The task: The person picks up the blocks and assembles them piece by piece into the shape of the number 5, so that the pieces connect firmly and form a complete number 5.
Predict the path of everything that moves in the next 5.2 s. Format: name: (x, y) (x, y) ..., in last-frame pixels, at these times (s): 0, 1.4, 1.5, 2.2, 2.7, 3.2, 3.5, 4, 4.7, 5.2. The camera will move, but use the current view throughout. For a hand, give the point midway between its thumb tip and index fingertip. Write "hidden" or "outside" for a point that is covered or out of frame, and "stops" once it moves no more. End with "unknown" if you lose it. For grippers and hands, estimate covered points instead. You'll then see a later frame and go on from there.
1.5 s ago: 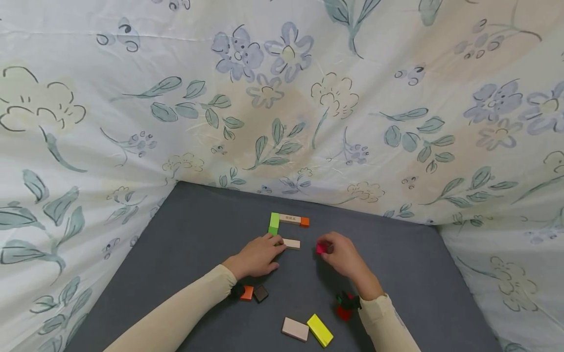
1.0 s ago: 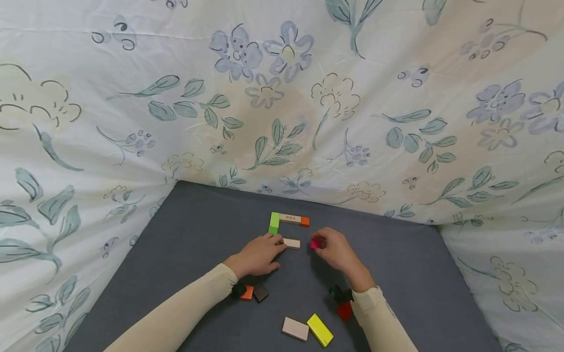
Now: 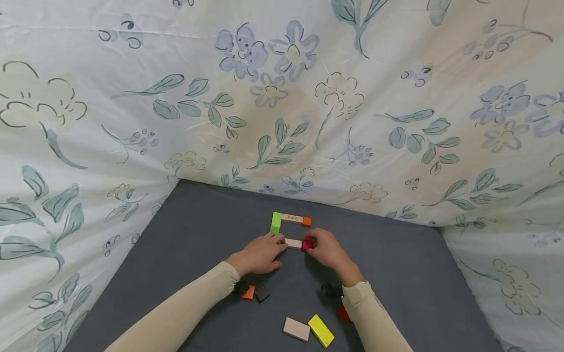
right hand: (307, 247) (305, 248) (305, 248) (310, 244) (329, 248) (348, 271) (350, 284) (354, 297) (348, 305) (348, 308)

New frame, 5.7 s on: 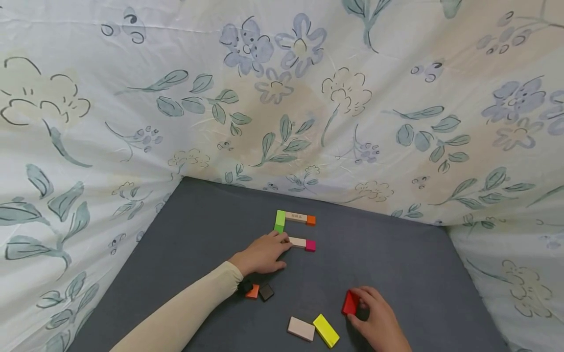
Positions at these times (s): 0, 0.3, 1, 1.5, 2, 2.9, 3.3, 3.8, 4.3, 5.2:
red rectangular block: (351, 303) (347, 297) (330, 277) (321, 264) (314, 260) stops
right hand: (350, 309) (348, 301) (328, 280) (320, 266) (314, 261) (311, 261) (310, 261) (311, 261) (312, 255) (311, 253)

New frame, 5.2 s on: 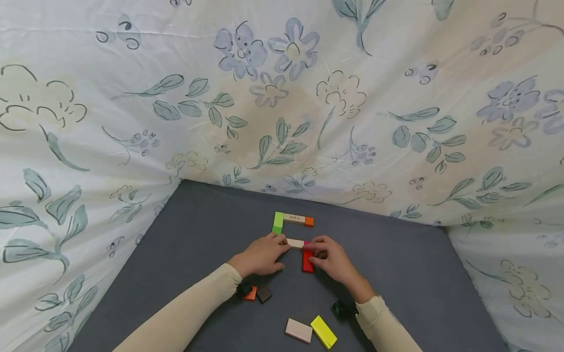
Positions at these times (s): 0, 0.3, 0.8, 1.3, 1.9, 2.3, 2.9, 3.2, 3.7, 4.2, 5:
yellow rectangular block: (323, 331) (323, 331) (323, 331) (323, 331) (323, 331) (323, 331) (330, 340) (328, 339) (329, 328) (316, 300) (301, 277)

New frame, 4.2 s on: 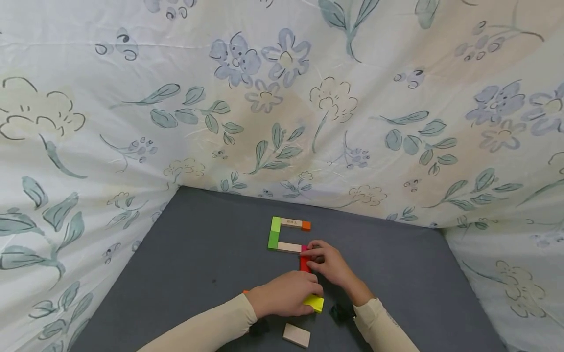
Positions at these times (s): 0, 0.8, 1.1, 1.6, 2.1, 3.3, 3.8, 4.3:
yellow rectangular block: (314, 303) (299, 281) (300, 282) (302, 283) (302, 283) (297, 286) stops
left hand: (319, 308) (305, 284) (305, 287) (305, 288) (307, 286) (310, 288) (296, 344) (297, 344)

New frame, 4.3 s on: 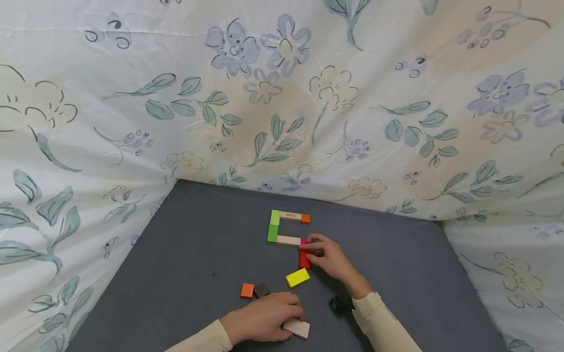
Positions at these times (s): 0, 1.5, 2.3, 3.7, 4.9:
pale pink rectangular block: (297, 328) (280, 283) stops
left hand: (301, 332) (284, 286) (281, 285) (271, 278) (251, 291)

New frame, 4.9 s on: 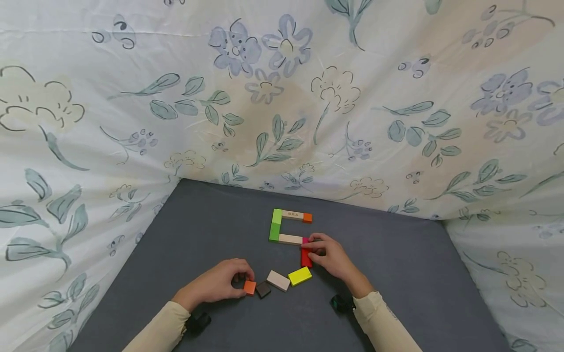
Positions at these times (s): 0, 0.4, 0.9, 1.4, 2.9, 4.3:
small orange block: (249, 287) (251, 281) (258, 271) (263, 270) (265, 266) (265, 265)
left hand: (253, 289) (254, 283) (260, 272) (266, 270) (266, 272) (263, 295)

